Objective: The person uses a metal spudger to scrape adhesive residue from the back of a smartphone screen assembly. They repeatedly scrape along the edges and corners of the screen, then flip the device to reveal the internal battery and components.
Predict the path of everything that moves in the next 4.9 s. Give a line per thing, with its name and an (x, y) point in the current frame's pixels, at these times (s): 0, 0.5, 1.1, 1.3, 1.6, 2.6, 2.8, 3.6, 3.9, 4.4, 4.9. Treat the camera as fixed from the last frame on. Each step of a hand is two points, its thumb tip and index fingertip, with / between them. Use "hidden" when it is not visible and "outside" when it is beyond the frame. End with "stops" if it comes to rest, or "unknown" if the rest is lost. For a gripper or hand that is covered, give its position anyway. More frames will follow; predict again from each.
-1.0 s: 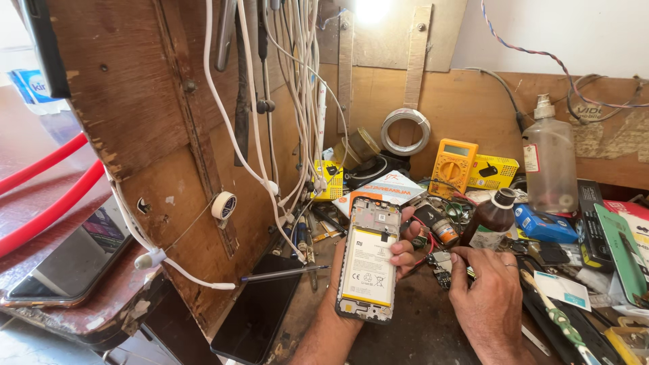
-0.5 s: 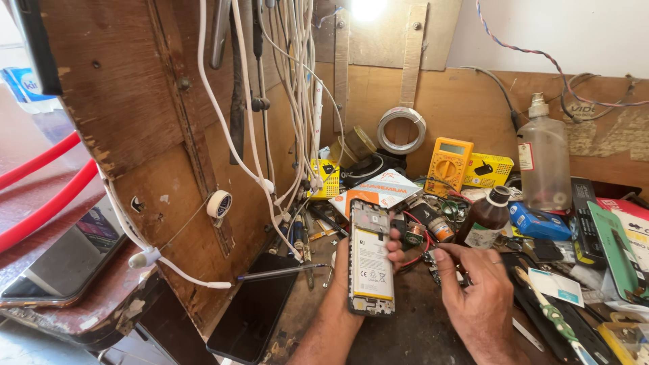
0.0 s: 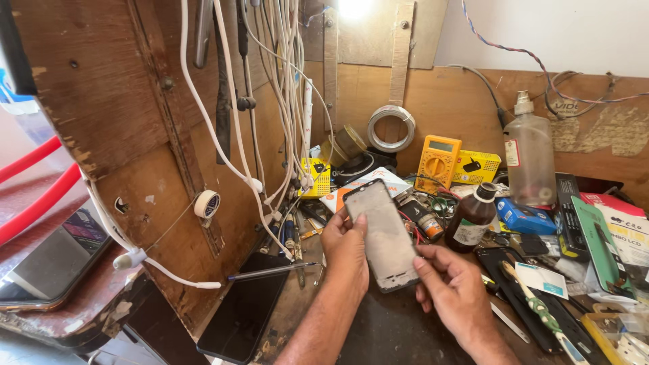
opened smartphone assembly with battery: (383, 235) (401, 226) (397, 224) (396, 226) (396, 229) (404, 238) (402, 240) (385, 239) (385, 251) (378, 259) (378, 259)
left hand: (364, 215)/(359, 203) (385, 238)/(387, 225) (382, 241)/(380, 222) (382, 241)/(380, 222) (382, 244)/(381, 225) (385, 249)/(388, 236) (385, 250)/(387, 238) (372, 246)/(370, 238) (377, 256)/(372, 249) (384, 281)/(371, 254) (380, 275)/(372, 249)
right hand: (417, 261)/(411, 252) (437, 250)/(422, 245) (438, 250)/(424, 244) (431, 252)/(423, 244) (429, 253)/(419, 249) (434, 250)/(421, 256) (432, 252)/(428, 257) (434, 252)/(441, 263) (437, 261)/(440, 264) (432, 267)/(435, 273) (515, 263)/(488, 261)

